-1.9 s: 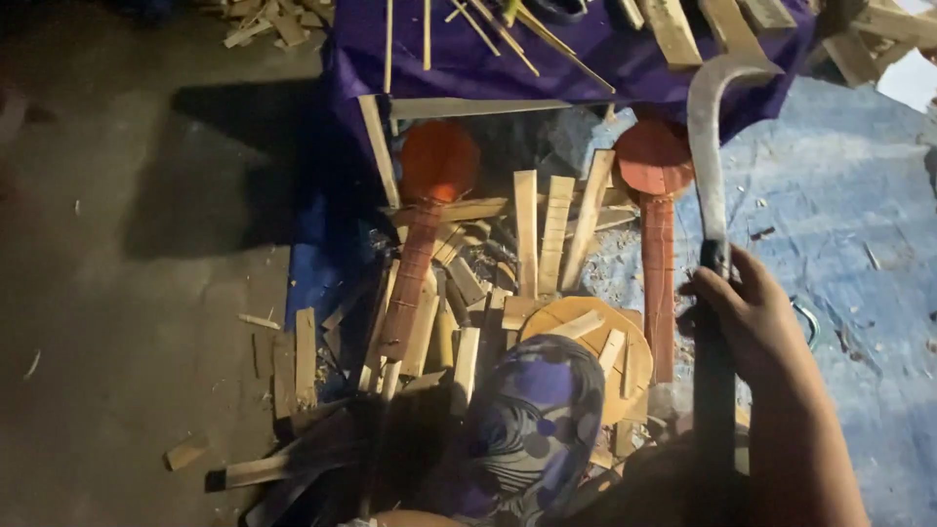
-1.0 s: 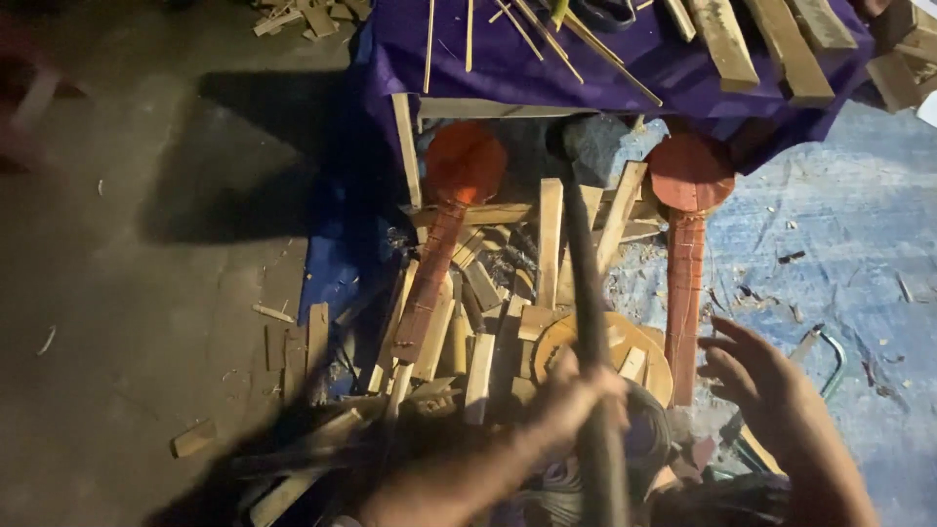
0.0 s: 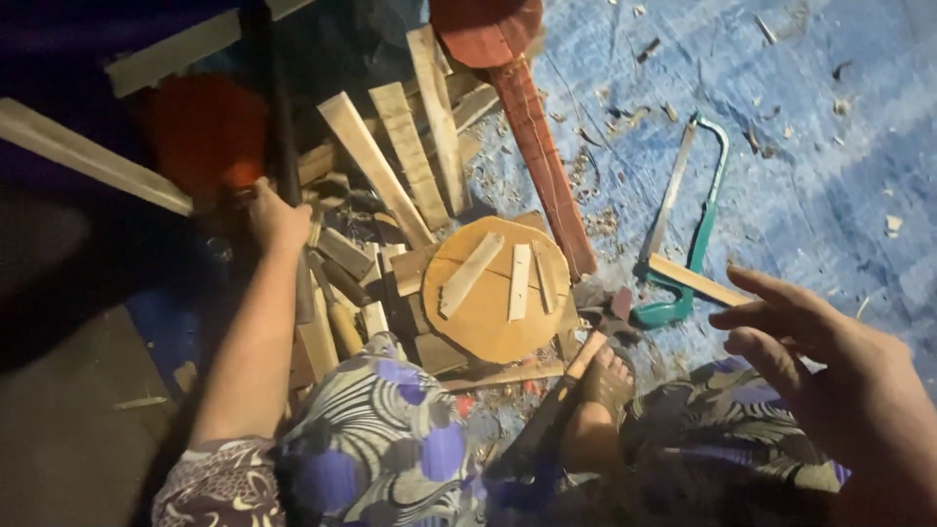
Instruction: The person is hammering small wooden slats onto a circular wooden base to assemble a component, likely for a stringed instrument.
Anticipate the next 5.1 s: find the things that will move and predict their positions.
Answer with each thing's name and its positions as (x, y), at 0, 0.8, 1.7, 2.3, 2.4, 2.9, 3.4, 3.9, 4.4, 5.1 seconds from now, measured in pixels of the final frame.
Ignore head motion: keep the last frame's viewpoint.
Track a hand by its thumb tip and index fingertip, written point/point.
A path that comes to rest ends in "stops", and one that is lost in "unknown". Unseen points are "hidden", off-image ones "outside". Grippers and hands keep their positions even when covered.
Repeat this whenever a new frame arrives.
long-handled curved billhook knife: (288, 154) (323, 167) stops
clear plastic bag of nails: (597, 293) (607, 294) (745, 351) (669, 313) (661, 316) (641, 311) (640, 309) (660, 331) (657, 336) (680, 350)
left hand: (310, 204)/(272, 184) (506, 488)/(516, 452) (677, 333)/(698, 298) (616, 323)/(632, 286) (612, 322)/(629, 289) (612, 302)/(621, 290) (595, 297)/(601, 283) (613, 333)/(621, 321) (603, 338)/(614, 327) (633, 352)/(637, 341)
right hand: (738, 355)/(743, 274) (620, 295)/(617, 281) (795, 411)/(753, 369) (718, 369)/(723, 330) (709, 360)/(702, 329) (630, 344)/(637, 314) (649, 343)/(646, 327) (654, 352)/(642, 341) (661, 369)/(651, 351) (647, 370)/(654, 355)

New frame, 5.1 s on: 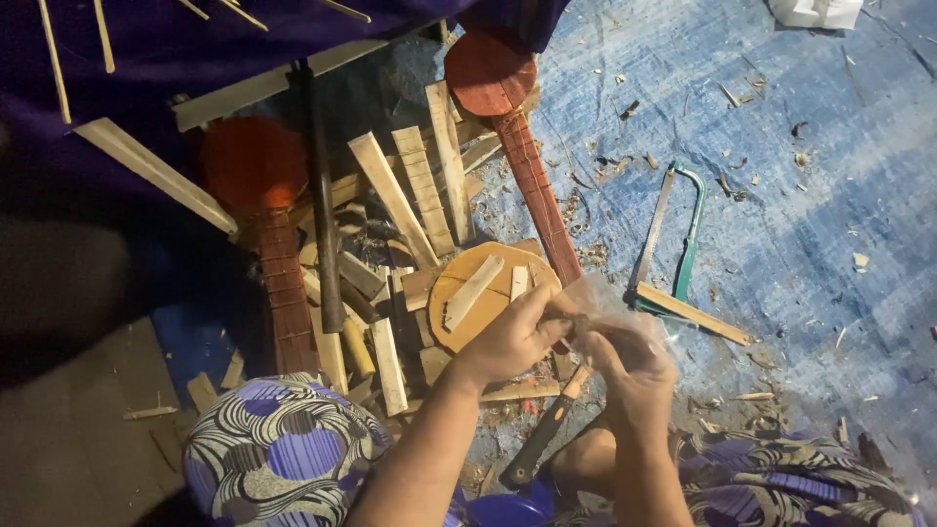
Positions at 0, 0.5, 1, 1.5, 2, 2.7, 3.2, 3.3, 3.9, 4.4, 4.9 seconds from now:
clear plastic bag of nails: (605, 319) (607, 321) (603, 314) (600, 319) (609, 333) (617, 343) (615, 339) (610, 340) (604, 333) (598, 330) (600, 347)
left hand: (572, 327)/(575, 319) (565, 332)/(575, 309) (573, 329)/(582, 324) (582, 336)/(582, 328) (591, 350)/(590, 344) (595, 359)/(592, 350) (600, 362)/(597, 351) (602, 361)/(599, 354) (612, 348)/(588, 318) (628, 350)/(593, 311) (611, 357)/(594, 351)
right hand: (586, 344)/(591, 331) (587, 341)/(589, 325) (618, 327)/(617, 317) (647, 319)/(649, 323) (674, 333)/(677, 336) (679, 338)/(681, 341) (658, 332)/(664, 329) (648, 331)/(655, 328) (622, 333)/(624, 334) (617, 334)/(621, 335) (619, 344)/(624, 344)

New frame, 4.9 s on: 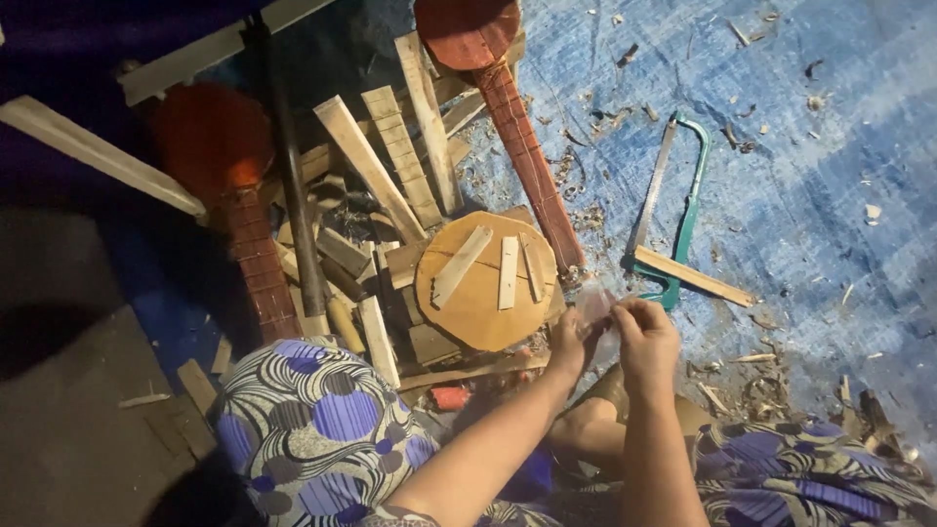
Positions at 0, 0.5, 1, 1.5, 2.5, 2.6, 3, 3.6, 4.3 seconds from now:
clear plastic bag of nails: (596, 310) (624, 252) (594, 242) stops
claw hammer with black and orange handle: (545, 357) (545, 357) (545, 357) (545, 357) (545, 357) (545, 357) (545, 357) (545, 357) (574, 350)
small pale wooden slat: (461, 265) (461, 265) (461, 265) (461, 265) (476, 233) (476, 233) (476, 228) (476, 227) (479, 237)
left hand: (608, 321)/(590, 316) (593, 350)/(590, 336) (519, 281)/(512, 274) (490, 287)/(487, 280) (477, 251)/(476, 241) (480, 249)/(479, 239) (476, 242)/(480, 233) (481, 246)/(482, 240) (482, 246)/(481, 246)
right hand: (617, 309)/(621, 309) (639, 248)/(642, 249) (545, 263)/(544, 264) (489, 277)/(491, 281) (484, 234)/(493, 232) (481, 234)/(493, 232) (491, 232)/(490, 236) (487, 238)/(489, 234) (564, 333)/(594, 345)

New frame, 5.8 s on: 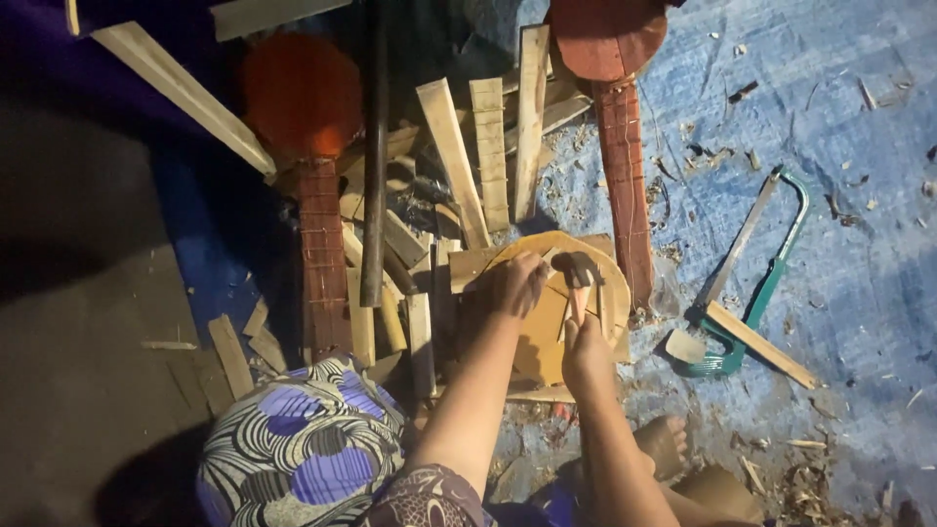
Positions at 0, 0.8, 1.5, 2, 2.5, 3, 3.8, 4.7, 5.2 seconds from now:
claw hammer with black and orange handle: (583, 334) (589, 336) (611, 340) (616, 343) (610, 339) (602, 340) (590, 332) (586, 333) (594, 331)
left hand: (546, 267)/(544, 269) (527, 278)/(525, 276) (544, 269)/(537, 267) (549, 268)/(544, 265) (549, 264)/(552, 260) (550, 269)/(548, 267) (552, 263)/(547, 269) (537, 275)/(536, 269) (532, 272)/(535, 265)
right hand: (569, 320)/(576, 326) (577, 313)/(582, 317) (609, 315)/(605, 326) (614, 323)/(605, 337) (607, 320)/(596, 327) (596, 322)/(589, 333) (572, 317)/(582, 322) (571, 317)/(583, 320) (579, 305)/(589, 314)

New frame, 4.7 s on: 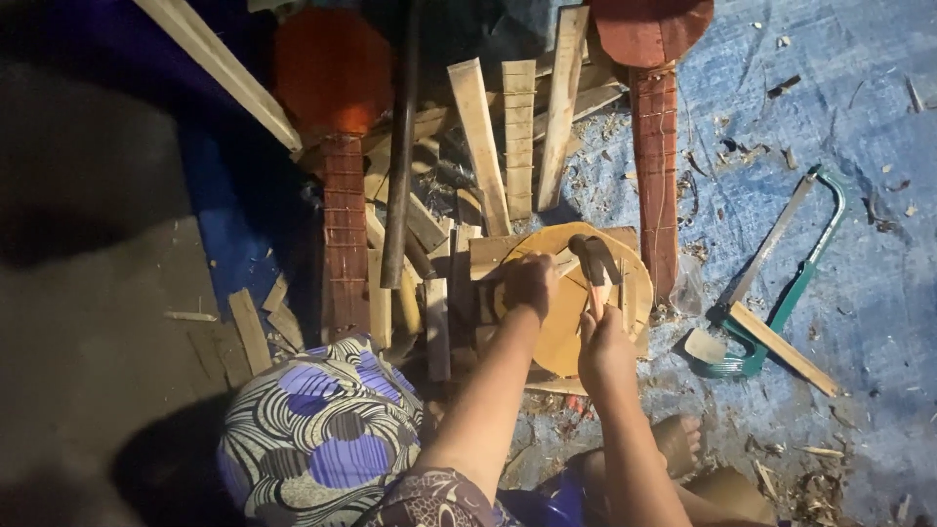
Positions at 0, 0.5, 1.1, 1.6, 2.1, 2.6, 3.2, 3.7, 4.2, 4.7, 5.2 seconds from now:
claw hammer with black and orange handle: (600, 331) (612, 330) (593, 331) (643, 342) (634, 342) (635, 341) (625, 339) (604, 332) (604, 332) (609, 331) (628, 325)
small pale wooden slat: (559, 265) (563, 263) (560, 265) (574, 261) (577, 258) (572, 260) (574, 261) (570, 262) (570, 265) stops
left hand: (550, 271)/(550, 265) (545, 268)/(548, 262) (554, 266)/(555, 265) (571, 269)/(567, 261) (576, 263)/(573, 263) (569, 266)/(565, 263) (571, 266)/(567, 263) (572, 261)/(569, 255) (568, 263)/(565, 258) (551, 266)/(547, 270) (545, 260)/(543, 266)
right hand: (584, 315)/(596, 319) (594, 303)/(603, 312) (584, 317)/(595, 324) (638, 321)/(631, 334) (633, 319)/(624, 335) (636, 318)/(624, 332) (622, 318)/(613, 330) (591, 313)/(601, 325) (587, 314)/(598, 324) (594, 310)/(603, 316) (623, 300)/(618, 311)

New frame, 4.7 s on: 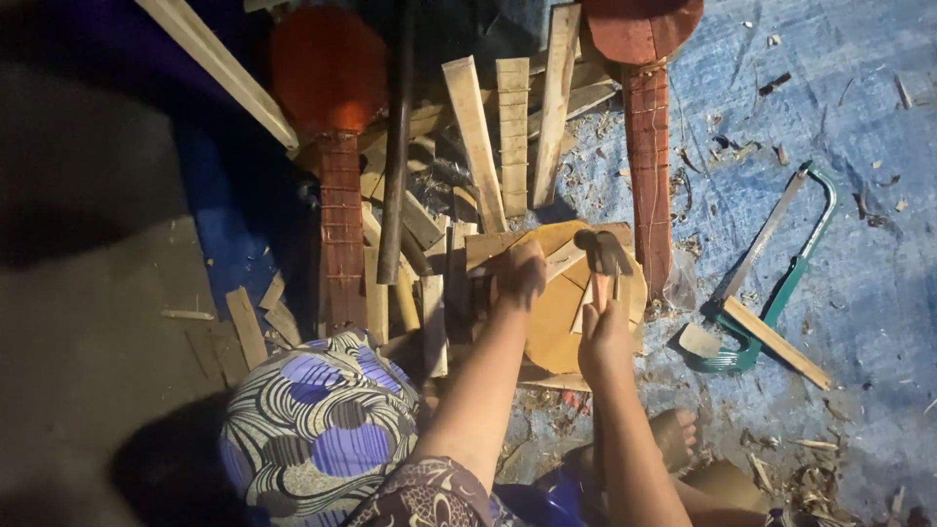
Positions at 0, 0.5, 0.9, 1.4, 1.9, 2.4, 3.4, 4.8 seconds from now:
claw hammer with black and orange handle: (602, 325) (620, 319) (621, 323) (623, 316) (621, 328) (620, 328) (599, 328) (603, 330)
small pale wooden slat: (555, 263) (559, 265) (561, 264) (560, 263) (573, 255) (573, 253) (566, 258) (559, 269)
left hand: (545, 263)/(542, 267) (539, 257)/(537, 263) (537, 252)/(545, 270) (551, 258)/(549, 263) (570, 254)/(570, 259) (562, 257)/(565, 257) (566, 257)/(567, 248) (539, 266)/(538, 271)
right hand: (587, 305)/(596, 311) (615, 294)/(611, 305) (610, 303)/(610, 312) (606, 305)/(605, 316) (620, 307)/(609, 317) (622, 306)/(609, 317) (585, 310)/(596, 321) (585, 310)/(596, 318)

